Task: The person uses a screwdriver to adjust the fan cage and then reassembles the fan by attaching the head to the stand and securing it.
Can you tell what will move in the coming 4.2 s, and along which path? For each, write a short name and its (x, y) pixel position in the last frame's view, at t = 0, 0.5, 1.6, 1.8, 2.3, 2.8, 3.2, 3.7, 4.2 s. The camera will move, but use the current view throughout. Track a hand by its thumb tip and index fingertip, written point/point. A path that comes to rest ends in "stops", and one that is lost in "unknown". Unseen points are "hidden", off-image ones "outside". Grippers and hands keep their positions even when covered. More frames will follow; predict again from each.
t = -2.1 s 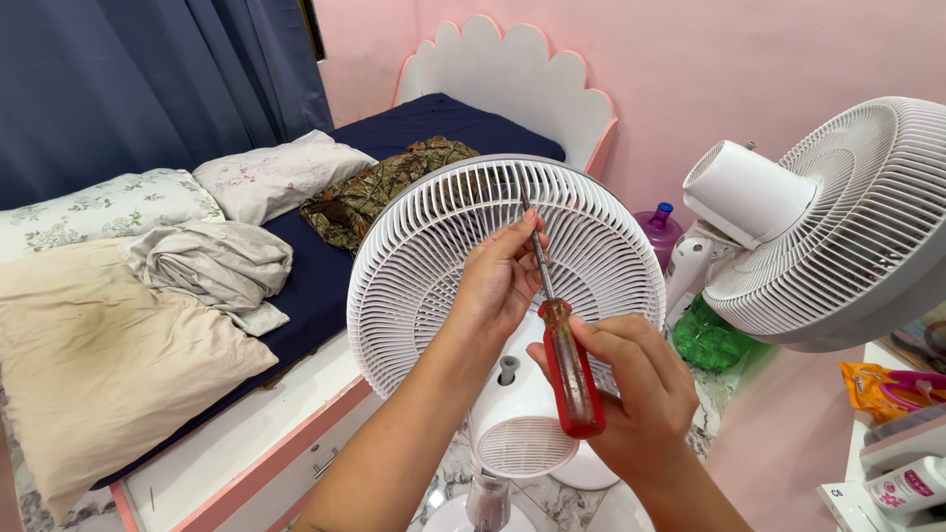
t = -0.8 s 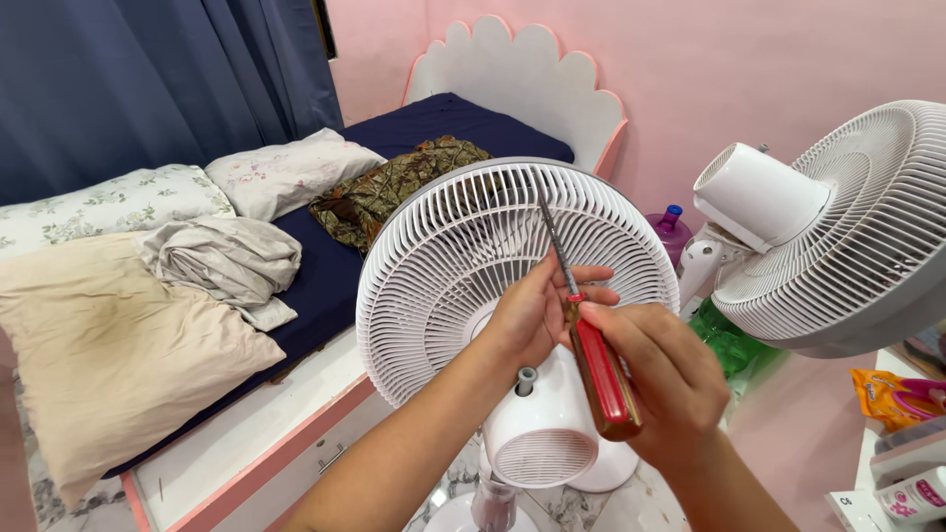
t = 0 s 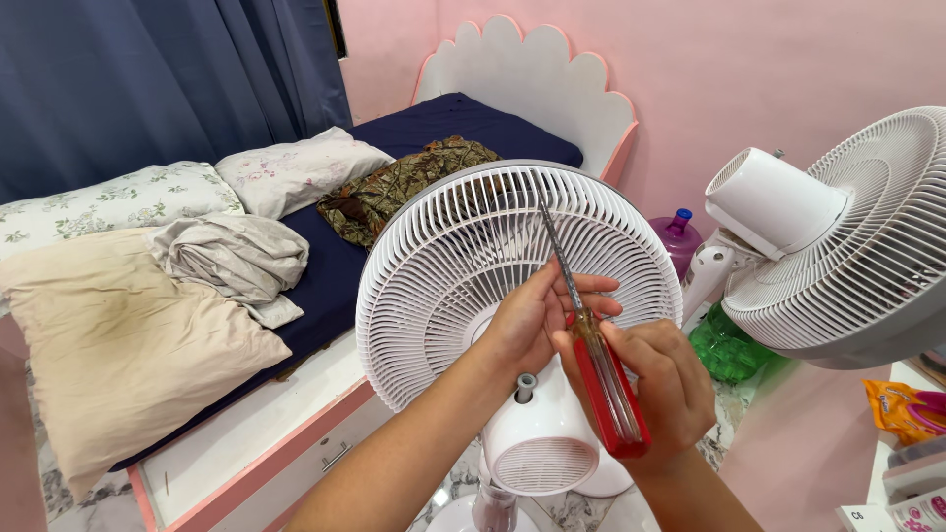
left hand: (552, 258)/(611, 285) (523, 235)/(585, 250) (542, 238)/(566, 238) (545, 237)/(560, 240) (544, 231)/(554, 256) (530, 156)/(525, 165) (523, 165)/(525, 160) stops
right hand: (556, 335)/(616, 329) (555, 331)/(607, 353) (554, 330)/(598, 320) (549, 329)/(605, 320) (563, 356)/(578, 318) (562, 350)/(586, 312) (557, 337)/(586, 310) (558, 314)/(605, 311) (574, 291)/(616, 310)

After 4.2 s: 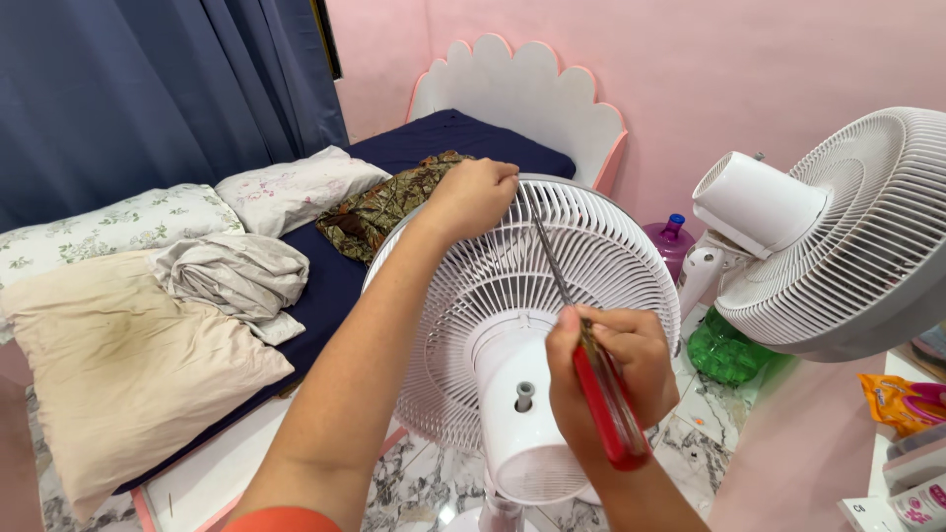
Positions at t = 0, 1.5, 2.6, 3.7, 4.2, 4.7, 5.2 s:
red-handled screwdriver: (585, 335) (558, 339) (580, 331) (578, 339) (570, 347) stops
right hand: (559, 308)/(599, 327) (546, 363)/(537, 316) (544, 317)/(564, 300) (572, 324)/(562, 295) (534, 317)/(559, 309) (537, 291)/(559, 311) (573, 339)/(549, 302)

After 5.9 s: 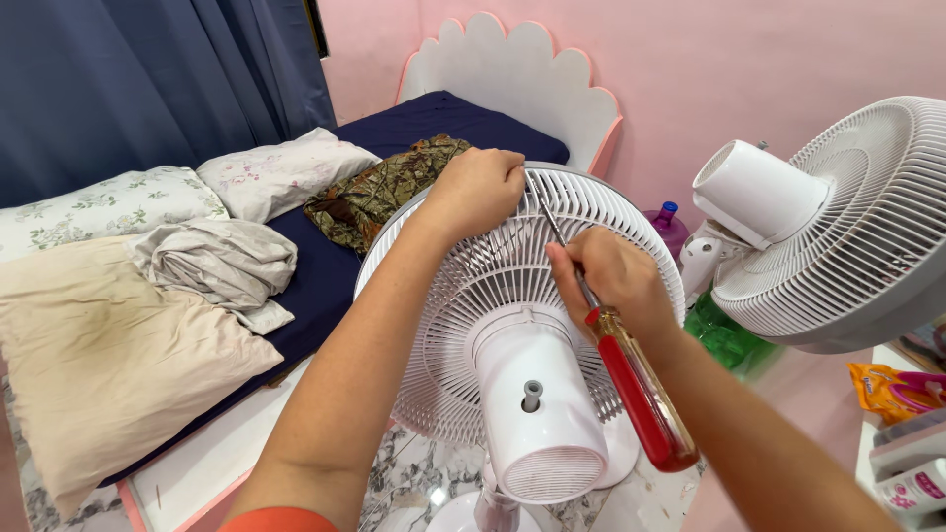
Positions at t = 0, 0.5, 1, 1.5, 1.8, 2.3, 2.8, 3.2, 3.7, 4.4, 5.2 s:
red-handled screwdriver: (608, 330) (587, 344) (574, 357) (578, 365) (587, 358) (589, 351) (595, 353) (598, 354) (588, 343) (573, 337) (580, 331)
left hand: (517, 169)/(521, 164) (517, 169)/(519, 162) (531, 231)/(544, 250) (543, 222)/(561, 243) (544, 217)/(558, 236) (546, 217)/(566, 233) (542, 219)/(572, 230) (549, 219)/(581, 228) (543, 216)/(576, 222) (538, 216)/(558, 226) (532, 217)/(552, 225)
right hand: (549, 251)/(575, 258) (551, 250)/(566, 268) (539, 286)/(560, 275) (544, 331)/(562, 287) (640, 355)/(602, 309) (618, 372)/(575, 306) (617, 368)/(581, 314) (626, 376)/(583, 313) (609, 350)/(566, 298) (599, 328)/(560, 283) (604, 347)/(554, 319)

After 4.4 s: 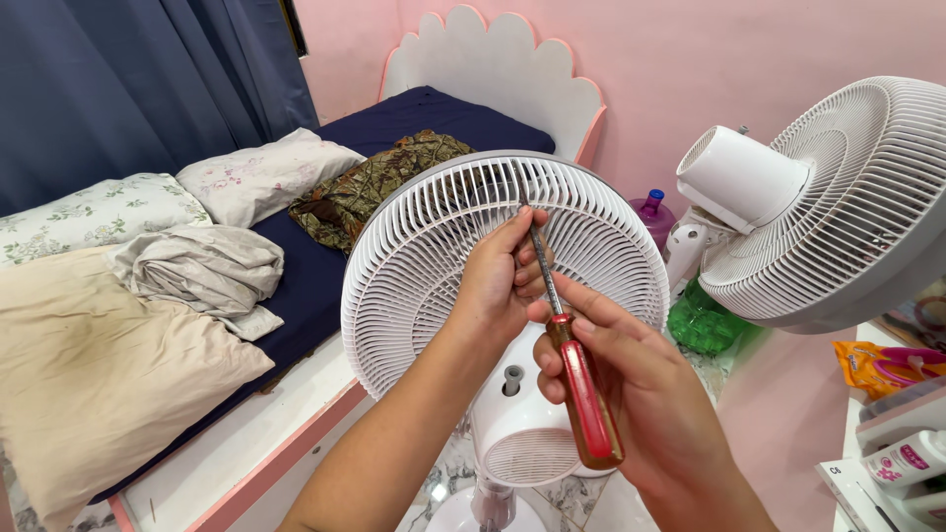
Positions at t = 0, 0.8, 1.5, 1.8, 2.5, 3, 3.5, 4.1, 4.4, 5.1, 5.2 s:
red-handled screwdriver: (562, 331) (567, 325) (567, 326) (570, 332) (574, 312) (567, 328) (573, 330) (560, 340) (581, 329) (572, 339) (570, 344)
left hand: (523, 212)/(544, 222) (517, 214)/(537, 221) (487, 155)/(491, 157) (479, 156)/(484, 157) (478, 159)/(484, 160) (483, 157)/(489, 157) (482, 158)/(488, 162) (491, 155)/(496, 159) (489, 160)/(494, 162) (495, 157)/(499, 165) (496, 159)/(498, 171)
right hand: (583, 320)/(545, 278) (585, 338)/(537, 313) (579, 333)/(544, 317) (592, 345)/(542, 321) (599, 316)/(545, 308) (584, 305)/(528, 314) (588, 301)/(570, 319) (564, 314)/(545, 342) (595, 295)/(554, 305) (549, 280)/(543, 314) (554, 282)/(554, 300)

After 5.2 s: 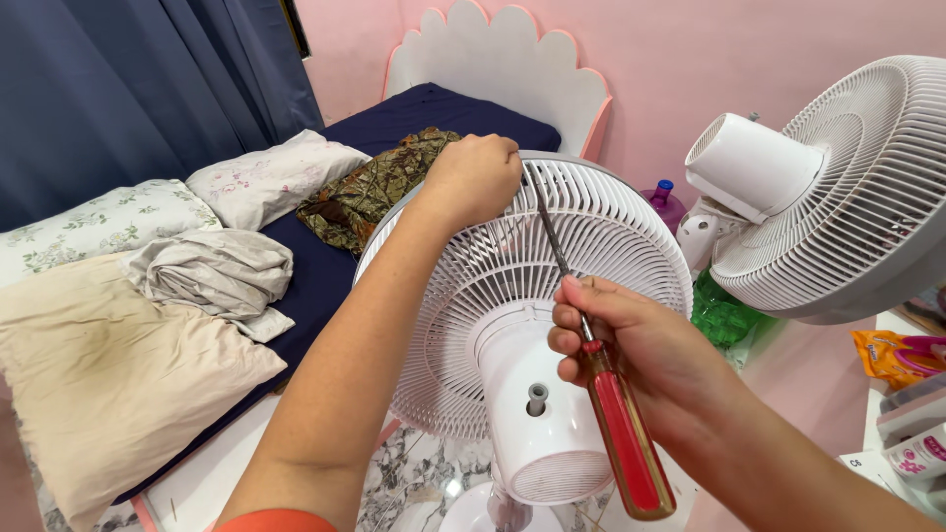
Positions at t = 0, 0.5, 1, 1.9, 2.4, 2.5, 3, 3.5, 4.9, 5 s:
left hand: (510, 157)/(512, 169) (511, 158)/(514, 161) (513, 160)/(513, 172) (515, 163)/(515, 175) (511, 170)/(513, 183) (509, 171)/(513, 181) (511, 176)/(516, 180) (516, 180)/(517, 181) (515, 185)/(516, 186) (514, 187)/(516, 192)
right hand: (576, 284)/(576, 303) (586, 269)/(547, 264) (576, 261)/(549, 279) (573, 261)/(538, 265) (556, 263)/(537, 265) (556, 260)/(533, 262) (555, 250)/(540, 251) (556, 260)/(552, 269) (551, 251)/(537, 259) (561, 246)/(540, 253)

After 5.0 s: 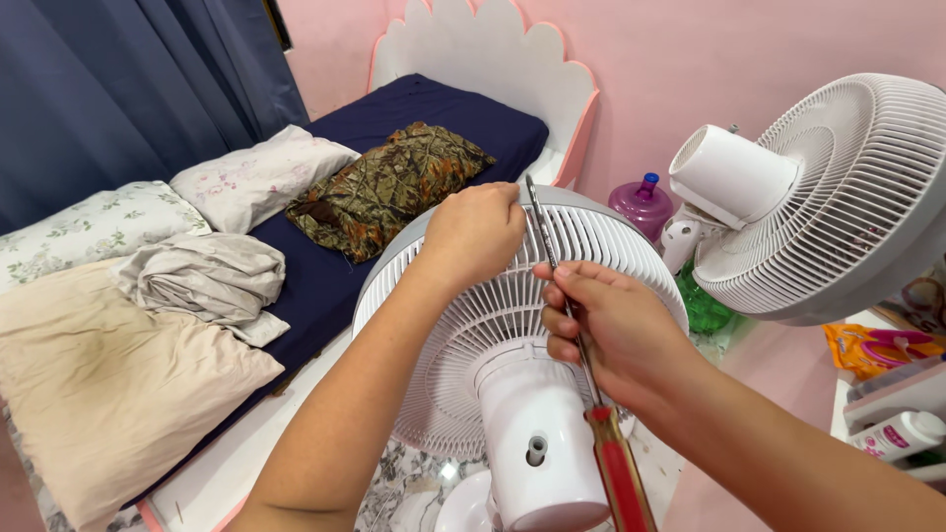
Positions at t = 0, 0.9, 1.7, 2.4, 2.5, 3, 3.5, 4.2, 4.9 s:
red-handled screwdriver: (593, 387) (598, 406) (596, 406) (595, 408) (595, 408) (602, 404) (602, 401) (592, 397) (599, 407)
right hand: (562, 272)/(541, 277) (561, 301)/(546, 297) (556, 294)/(552, 297) (554, 292)/(548, 291) (554, 291)/(548, 290) (559, 272)/(545, 277) (562, 267)/(546, 265) (566, 269)/(554, 282) (556, 283)/(544, 293)

